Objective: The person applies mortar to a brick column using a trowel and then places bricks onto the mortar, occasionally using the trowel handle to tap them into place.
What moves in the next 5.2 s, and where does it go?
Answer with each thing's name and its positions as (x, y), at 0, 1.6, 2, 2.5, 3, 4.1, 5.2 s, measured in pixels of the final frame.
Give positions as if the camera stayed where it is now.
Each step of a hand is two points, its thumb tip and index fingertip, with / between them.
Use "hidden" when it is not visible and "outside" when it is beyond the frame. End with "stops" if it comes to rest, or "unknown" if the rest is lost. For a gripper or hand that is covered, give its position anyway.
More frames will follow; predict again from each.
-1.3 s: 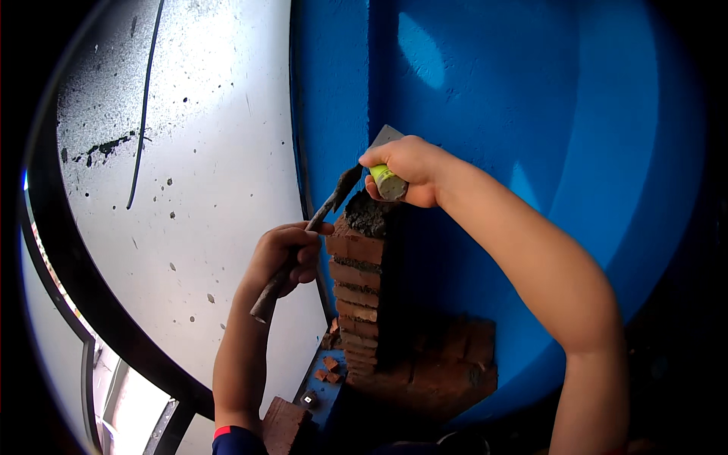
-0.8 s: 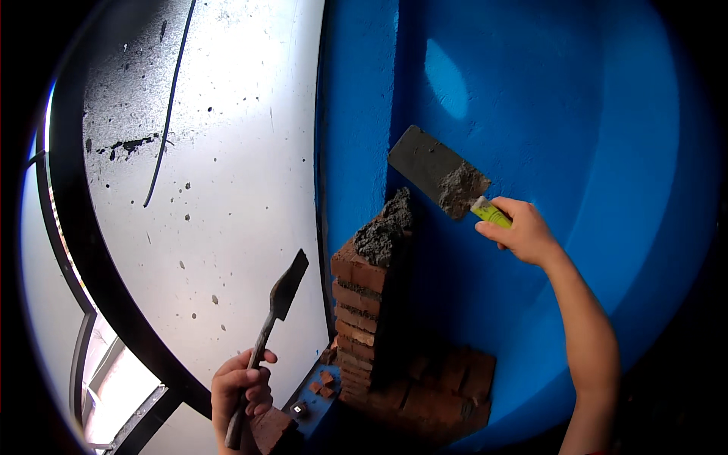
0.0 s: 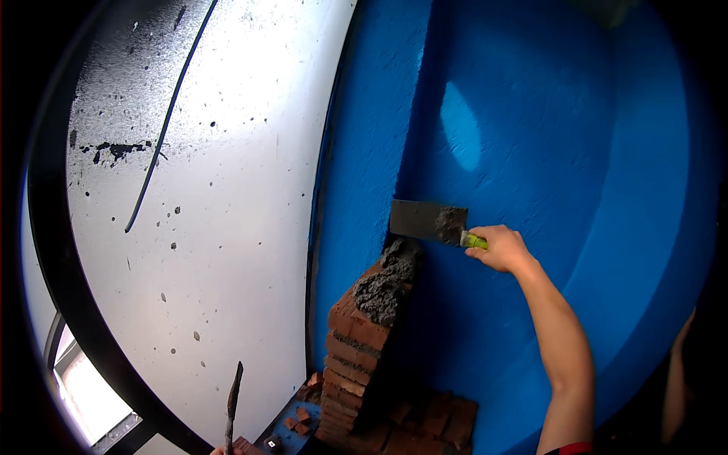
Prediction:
trowel with yellow-green handle: (441, 225) (460, 250) (445, 270) (435, 274) (464, 230) (434, 310) (451, 241)
metal bricklaying knife: (231, 419) (273, 412) (257, 420) (241, 426) (261, 423) (274, 437) (270, 441)
left hand: outside/(240, 453) (273, 436)/(282, 427) (257, 445)/(266, 434) (243, 454)/(252, 444) outside/(264, 449) outside/(280, 453) outside
right hand: (470, 250)/(472, 236) (495, 308)/(502, 283) (490, 283)/(488, 264) (489, 287)/(485, 263) (479, 269)/(486, 266) (457, 331)/(448, 337) (494, 264)/(482, 248)

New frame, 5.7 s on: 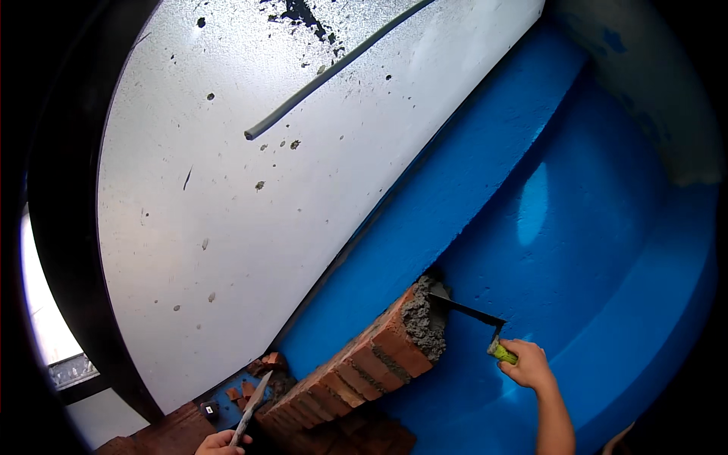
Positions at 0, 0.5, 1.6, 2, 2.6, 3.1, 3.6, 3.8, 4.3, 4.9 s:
trowel with yellow-green handle: (478, 316) (469, 352) (460, 294) (492, 326) (475, 367) (409, 381) (430, 369) (415, 399) (443, 359) outside
metal bricklaying knife: (246, 419) (257, 415) (244, 415) (255, 415) (266, 430) (271, 442) (261, 447) (267, 447) outside outside
left hand: (243, 451)/(250, 442) (254, 442)/(262, 433) (239, 445)/(247, 437) (244, 443)/(254, 435) outside/(262, 452) outside outside outside outside outside
right hand: (502, 364)/(502, 342) (493, 410)/(501, 385) (517, 320)/(502, 303) (530, 373)/(528, 348) (493, 432)/(486, 423) (438, 410)/(417, 410) (443, 368)/(419, 369) (430, 398)/(406, 403) (451, 355)/(432, 363) outside

